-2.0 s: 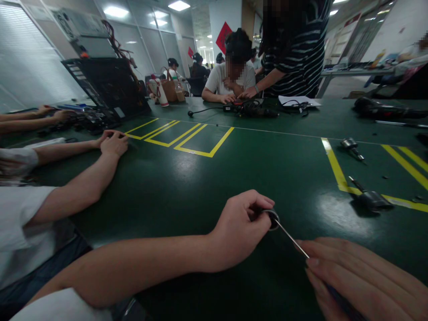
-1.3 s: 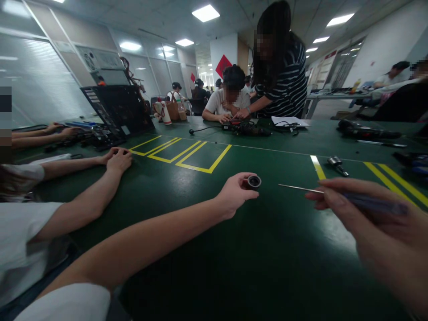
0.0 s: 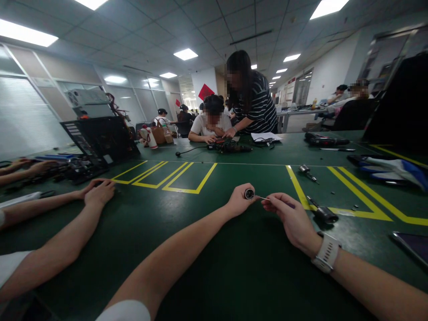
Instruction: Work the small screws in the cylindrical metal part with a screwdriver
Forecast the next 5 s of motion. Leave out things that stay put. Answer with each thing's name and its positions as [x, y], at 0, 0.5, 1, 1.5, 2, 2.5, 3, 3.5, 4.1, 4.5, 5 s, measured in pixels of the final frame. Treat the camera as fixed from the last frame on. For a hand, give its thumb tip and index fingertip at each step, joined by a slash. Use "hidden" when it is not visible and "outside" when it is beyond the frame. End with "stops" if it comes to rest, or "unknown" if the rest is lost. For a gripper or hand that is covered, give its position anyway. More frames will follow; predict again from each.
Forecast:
purple-handled screwdriver: [274, 202] [270, 202] [270, 204] [269, 200] [275, 202] [280, 201] [280, 202] [283, 200] [271, 202] [270, 207] [271, 200]
left hand: [260, 198]/[253, 197] [260, 200]/[254, 199] [258, 199]/[253, 200] [260, 201]/[254, 200] [261, 203]/[256, 200] [259, 205]/[256, 198] [256, 206]/[253, 198] [254, 204]/[254, 196] [250, 201]/[254, 200] stops
right hand: [269, 197]/[267, 199] [270, 200]/[266, 202] [267, 202]/[265, 202] [272, 199]/[269, 198] [278, 197]/[276, 197] [277, 197]/[276, 198] [276, 199]/[275, 201] [280, 196]/[278, 198] [264, 202]/[261, 204] [264, 205]/[260, 206] [271, 196]/[267, 198]

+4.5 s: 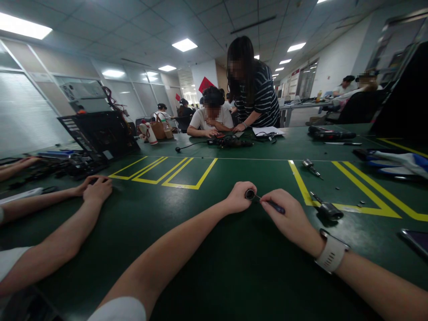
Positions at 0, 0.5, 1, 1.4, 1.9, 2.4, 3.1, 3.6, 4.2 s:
purple-handled screwdriver: [270, 203] [272, 197] [269, 197] [274, 199] [271, 195] [272, 196] [278, 197] [279, 197] [277, 193]
left hand: [251, 199]/[254, 198] [250, 198]/[254, 197] [250, 200]/[256, 199] [251, 199]/[256, 198] [250, 200]/[257, 198] [250, 199]/[256, 195] [247, 197]/[255, 193] [257, 204]/[259, 197] [250, 198]/[252, 188]
right hand: [264, 202]/[260, 203] [271, 192]/[268, 194] [267, 194]/[263, 197] [267, 197]/[264, 200] [270, 191]/[267, 193] [270, 192]/[267, 195] [275, 192]/[274, 197] [274, 193]/[274, 198] [273, 192]/[270, 194]

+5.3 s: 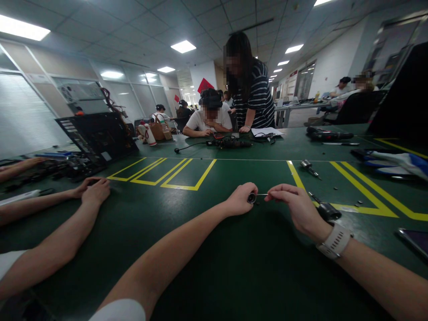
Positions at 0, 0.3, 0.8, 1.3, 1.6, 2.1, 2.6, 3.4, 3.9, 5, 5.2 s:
purple-handled screwdriver: [273, 194] [273, 197] [273, 195] [274, 196] [273, 195] [274, 196] [283, 193] [327, 158] [319, 200] [326, 264] [290, 253]
dark cylindrical metal part: [251, 198] [252, 199] [252, 199] [253, 199] [252, 198] [253, 198] [249, 194] [260, 202] [266, 196] [307, 190] [300, 193]
dark cylindrical metal part: [328, 211] [328, 211] [328, 211] [328, 211] [328, 211] [328, 211] [328, 211] [328, 211] [315, 207] [315, 250] [286, 241]
left hand: [251, 202]/[256, 198] [253, 203]/[257, 198] [251, 202]/[257, 198] [253, 202]/[257, 199] [252, 201]/[256, 198] [253, 200]/[257, 197] [254, 200]/[255, 194] [266, 208]/[270, 202] [274, 199]/[267, 200] [315, 187]/[311, 184] [275, 188]/[276, 185]
right hand: [271, 193]/[268, 195] [267, 197]/[265, 201] [270, 193]/[268, 194] [274, 191]/[272, 193] [270, 193]/[268, 195] [274, 191]/[272, 192] [283, 187]/[283, 189] [310, 155]/[307, 159] [312, 208]/[311, 206] [332, 277]/[305, 255] [302, 268]/[278, 249]

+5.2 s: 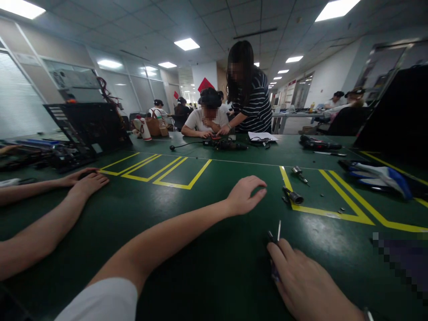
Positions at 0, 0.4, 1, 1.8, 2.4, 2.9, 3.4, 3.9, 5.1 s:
purple-handled screwdriver: [276, 254] [231, 219] [269, 201] [268, 209] [279, 216] [261, 226] [263, 218] [260, 223] [258, 223]
dark cylindrical metal part: [272, 243] [226, 217] [233, 232] [238, 229] [236, 214] [235, 208] stops
left hand: [266, 191]/[267, 189] [225, 201]/[229, 199] [236, 244]/[247, 229] [233, 236]/[246, 228] [236, 217]/[235, 206] [237, 214]/[237, 200] stops
right hand: [285, 269]/[264, 251] [225, 228]/[224, 222] [263, 205]/[261, 199] [264, 213]/[258, 206] [277, 203]/[270, 219] [252, 225]/[248, 230] [253, 217]/[249, 223] [250, 221]/[248, 230] [249, 222]/[246, 231]

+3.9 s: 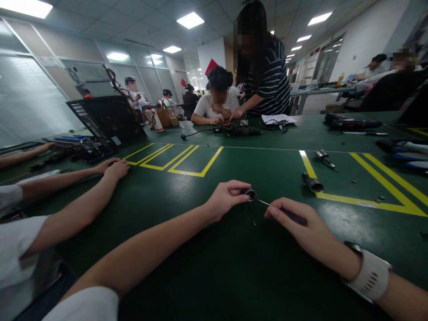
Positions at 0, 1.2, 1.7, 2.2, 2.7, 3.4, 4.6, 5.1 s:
purple-handled screwdriver: [281, 211] [278, 210] [281, 209] [288, 213] [287, 218] [287, 215] [306, 224] [284, 269]
dark cylindrical metal part: [249, 194] [249, 195] [249, 197] [250, 200] [254, 206] [248, 191] [245, 218] [247, 227]
left hand: [252, 201]/[252, 187] [250, 201]/[251, 187] [250, 205]/[254, 190] [251, 208]/[254, 192] [256, 213]/[257, 196] [249, 194]/[250, 183] [250, 227]/[246, 207] [253, 233]/[249, 214]
right hand: [270, 208]/[267, 217] [268, 209]/[264, 218] [271, 205]/[268, 217] [275, 204]/[278, 223] [270, 210]/[278, 228] [278, 204]/[282, 224] [314, 210]/[322, 240] [280, 269]/[287, 301]

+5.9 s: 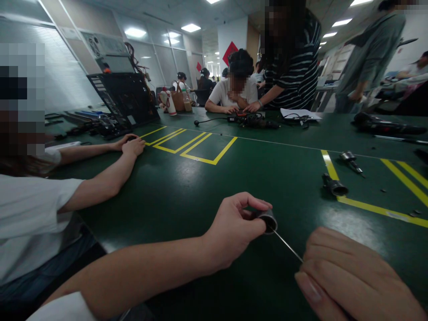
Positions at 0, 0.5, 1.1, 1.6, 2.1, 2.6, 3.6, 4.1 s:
purple-handled screwdriver: [310, 268] [313, 271] [308, 276] [307, 276] [329, 227] [307, 217] [331, 242] [313, 269]
dark cylindrical metal part: [266, 221] [266, 221] [267, 222] [267, 222] [262, 212] [257, 201] [264, 212] [264, 217]
left hand: [272, 226]/[267, 212] [271, 226]/[267, 213] [273, 226]/[268, 213] [274, 228]/[269, 214] [267, 220]/[263, 202] [259, 209]/[257, 192] [266, 214]/[270, 201] [271, 219]/[274, 206]
right hand: [305, 265]/[305, 298] [305, 261]/[307, 295] [296, 269]/[301, 304] [295, 268]/[298, 302] [316, 209]/[322, 239] [291, 201]/[297, 225] [306, 224]/[317, 258] [297, 253]/[299, 285]

